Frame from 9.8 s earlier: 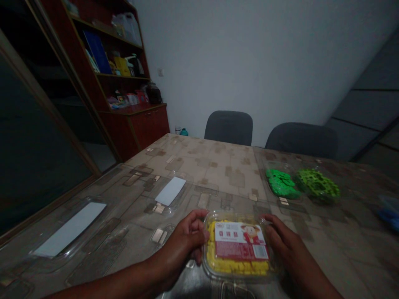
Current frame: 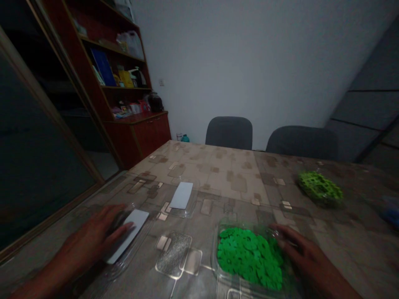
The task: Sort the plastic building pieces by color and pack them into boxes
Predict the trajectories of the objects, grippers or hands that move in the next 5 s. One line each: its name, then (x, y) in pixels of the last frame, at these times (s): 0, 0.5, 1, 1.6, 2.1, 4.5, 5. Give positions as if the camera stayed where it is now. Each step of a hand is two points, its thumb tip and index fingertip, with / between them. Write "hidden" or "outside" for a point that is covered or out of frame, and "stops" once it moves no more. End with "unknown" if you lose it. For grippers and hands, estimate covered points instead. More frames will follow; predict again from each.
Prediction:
clear box of green pieces: (249, 257) (244, 258) (242, 261) (245, 264) (244, 267) (248, 276) (245, 274)
clear lid with red and white label: (128, 236) (132, 229) (138, 221) (212, 247) (249, 248) (247, 266) (245, 265)
right hand: (275, 237)/(266, 226) (272, 237)/(260, 229) (269, 238)/(259, 231) (278, 233)/(268, 225) (278, 237)/(273, 228) (258, 219)/(270, 239) (258, 222)/(270, 242)

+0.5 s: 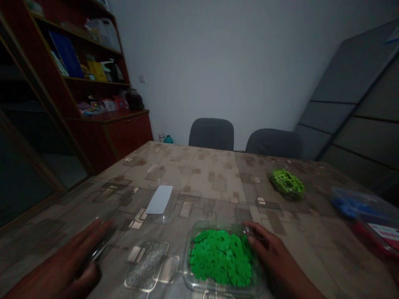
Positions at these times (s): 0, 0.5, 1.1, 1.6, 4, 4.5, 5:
clear box of green pieces: (221, 257) (220, 261) (222, 263) (220, 266) (224, 275) (221, 273) (211, 286)
clear lid with red and white label: (97, 244) (103, 235) (187, 251) (225, 247) (223, 265) (221, 264) (211, 278)
right hand: (246, 233)/(237, 226) (244, 234)/(237, 229) (251, 228)/(244, 222) (251, 233)/(248, 225) (234, 217)/(245, 235) (234, 221)/(245, 238) (234, 232)/(239, 254)

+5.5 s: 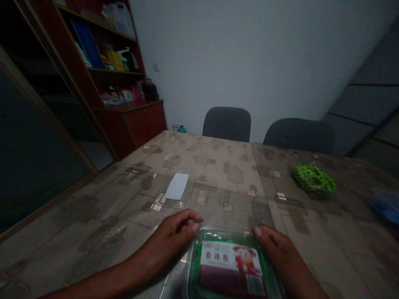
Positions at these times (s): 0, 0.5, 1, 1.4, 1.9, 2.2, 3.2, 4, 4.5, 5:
clear box of green pieces: (230, 272) (228, 272) (228, 274) (230, 273) (238, 275) (239, 278) (231, 269) (233, 238) (231, 231) (233, 231)
clear lid with red and white label: (231, 267) (229, 267) (228, 268) (230, 268) (235, 268) (235, 271) (231, 263) (233, 233) (230, 226) (232, 225)
left hand: (202, 225)/(202, 223) (206, 228)/(200, 231) (204, 227)/(200, 232) (207, 244)/(210, 243) (211, 267)/(224, 255) (227, 288)/(239, 270) outside/(251, 290) (221, 268)/(239, 249) (216, 252)/(232, 242) (222, 264)/(232, 242)
right hand: (251, 228)/(260, 248) (253, 225)/(259, 245) (251, 225)/(257, 244) (252, 226)/(258, 247) (251, 227)/(259, 245) (253, 228)/(250, 240) outside/(243, 275) (269, 272)/(249, 255) (265, 256)/(248, 243) (239, 198)/(234, 199)

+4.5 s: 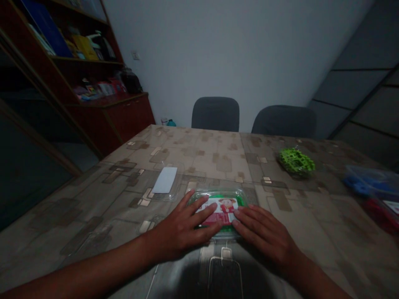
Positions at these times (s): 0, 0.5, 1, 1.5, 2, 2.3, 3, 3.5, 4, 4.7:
clear box of green pieces: (218, 217) (220, 216) (220, 217) (222, 232) (221, 237) (220, 242) (226, 245) (229, 246) (227, 242) (228, 243)
clear lid with red and white label: (218, 212) (219, 211) (220, 213) (224, 227) (223, 231) (222, 236) (225, 238) (228, 240) (227, 235) (228, 237)
left hand: (205, 238)/(219, 227) (210, 247)/(220, 226) (212, 243)/(219, 228) (205, 242)/(216, 236) (190, 222)/(192, 217) (196, 229)/(195, 217) (196, 229)/(193, 216) (199, 233)/(196, 212) (201, 231)/(199, 209) unknown
right hand: (249, 235)/(233, 225) (226, 186)/(221, 187) (211, 189)/(212, 195) (211, 198)/(216, 209) (218, 203)/(222, 215) (217, 207)/(218, 216) (251, 209)/(250, 214) (248, 207)/(246, 219) (246, 203)/(250, 218) (245, 203)/(251, 218)

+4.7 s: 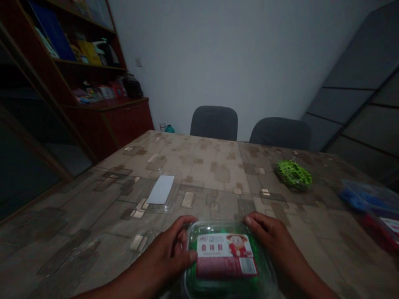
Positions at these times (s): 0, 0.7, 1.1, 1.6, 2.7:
clear box of green pieces: (226, 262) (231, 256) (227, 258) (226, 258) (227, 264)
clear lid with red and white label: (226, 255) (231, 248) (227, 249) (226, 250) (227, 256)
right hand: (244, 218)/(250, 234) (245, 210)/(257, 228) (243, 211)/(251, 228) (243, 211)/(242, 228) (259, 242)/(249, 228)

